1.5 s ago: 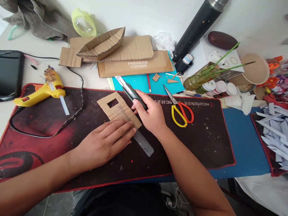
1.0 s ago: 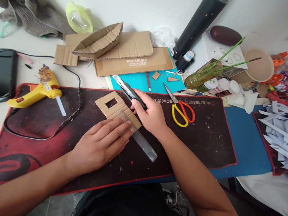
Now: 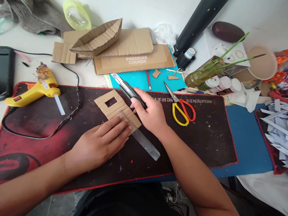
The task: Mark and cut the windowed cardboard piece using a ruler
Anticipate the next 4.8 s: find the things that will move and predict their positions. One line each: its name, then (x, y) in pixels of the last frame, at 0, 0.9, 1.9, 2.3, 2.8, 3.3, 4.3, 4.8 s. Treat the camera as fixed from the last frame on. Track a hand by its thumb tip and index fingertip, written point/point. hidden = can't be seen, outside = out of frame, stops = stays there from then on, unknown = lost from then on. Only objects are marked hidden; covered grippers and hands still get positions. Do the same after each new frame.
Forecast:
dark green utility knife: (129, 91) (130, 91) (129, 91) (129, 92) (129, 91) (129, 91) (130, 91) (139, 103)
right hand: (133, 99)/(129, 88) (133, 99)/(128, 88) (133, 99)/(129, 87) (133, 99)/(129, 88) (133, 99)/(129, 88) (133, 99)/(129, 88) (133, 99)/(130, 88) (142, 110)/(138, 99)

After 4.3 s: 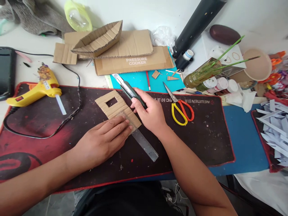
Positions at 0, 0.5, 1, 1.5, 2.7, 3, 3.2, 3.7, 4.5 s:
dark green utility knife: (130, 92) (139, 103) (151, 127) (147, 127) (144, 126) stops
left hand: (123, 137)/(132, 129) (127, 137)/(133, 129) (129, 136)/(133, 130) stops
right hand: (134, 99)/(130, 88) (142, 110)/(138, 99) (156, 134)/(149, 120) (153, 135)/(147, 121) (149, 137)/(148, 122) (149, 137)/(148, 122) (149, 137)/(148, 122) (148, 138)/(146, 122) (150, 140)/(145, 121)

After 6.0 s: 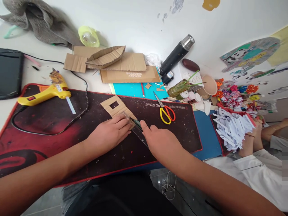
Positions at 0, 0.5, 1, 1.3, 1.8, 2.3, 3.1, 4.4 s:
dark green utility knife: (140, 125) (141, 126) (141, 126) (141, 126) (143, 127) (146, 124) (143, 125) (142, 124)
right hand: (148, 134)/(142, 121) (147, 134)/(142, 122) (149, 136)/(143, 123) (152, 137)/(144, 123) (149, 133)/(145, 123) (151, 131)/(149, 124) (149, 131)/(146, 124) (145, 129)/(144, 123)

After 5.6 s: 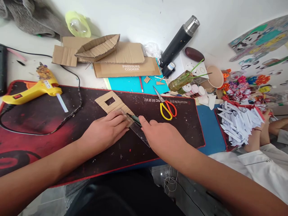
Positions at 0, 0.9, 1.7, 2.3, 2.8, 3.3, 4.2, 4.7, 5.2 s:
dark green utility knife: (138, 121) (140, 121) (139, 120) (138, 120) (137, 121) (138, 121) (140, 123) (146, 118) (140, 120)
right hand: (146, 130)/(140, 117) (147, 130)/(142, 118) (146, 128)/(142, 117) (146, 128)/(140, 116) (152, 133)/(139, 117) (153, 134)/(140, 118) (154, 134)/(142, 119) (152, 127)/(147, 116) (145, 128)/(142, 117)

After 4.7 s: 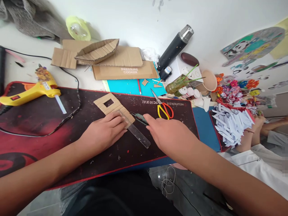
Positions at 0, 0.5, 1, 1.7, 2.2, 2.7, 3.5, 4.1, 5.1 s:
dark green utility knife: (143, 119) (137, 121) (136, 122) (136, 121) (134, 122) (137, 123) (137, 123) (136, 123) (137, 120)
right hand: (149, 128)/(144, 117) (142, 129)/(139, 119) (142, 129)/(139, 119) (142, 129)/(139, 119) (145, 130)/(137, 118) (143, 131)/(140, 120) (143, 131)/(140, 122) (149, 134)/(139, 120) (142, 126)/(140, 120)

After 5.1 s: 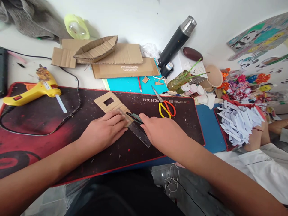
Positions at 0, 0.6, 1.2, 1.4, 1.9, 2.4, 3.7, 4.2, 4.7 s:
cardboard piece with window: (114, 110) (114, 110) (114, 110) (114, 110) (114, 110) (114, 108) (114, 116) stops
clear plastic ruler: (135, 128) (134, 128) (134, 128) (134, 128) (135, 128) (135, 136) (148, 122) stops
dark green utility knife: (138, 119) (136, 120) (137, 122) (138, 123) (140, 123) (135, 123) (146, 121) (153, 114) (153, 112)
left hand: (126, 127)/(129, 124) (127, 127)/(128, 123) (126, 128)/(129, 123) (126, 128)/(129, 123) (126, 128)/(128, 122) (126, 130)/(126, 121) (122, 124)/(115, 102) (145, 138)/(145, 128) (148, 138)/(148, 129)
right hand: (143, 125)/(142, 118) (148, 131)/(138, 116) (152, 135)/(139, 119) (153, 136)/(140, 119) (147, 130)/(142, 120) (134, 131)/(132, 116) (147, 128)/(145, 115) (152, 120)/(150, 112) (152, 117)/(151, 110)

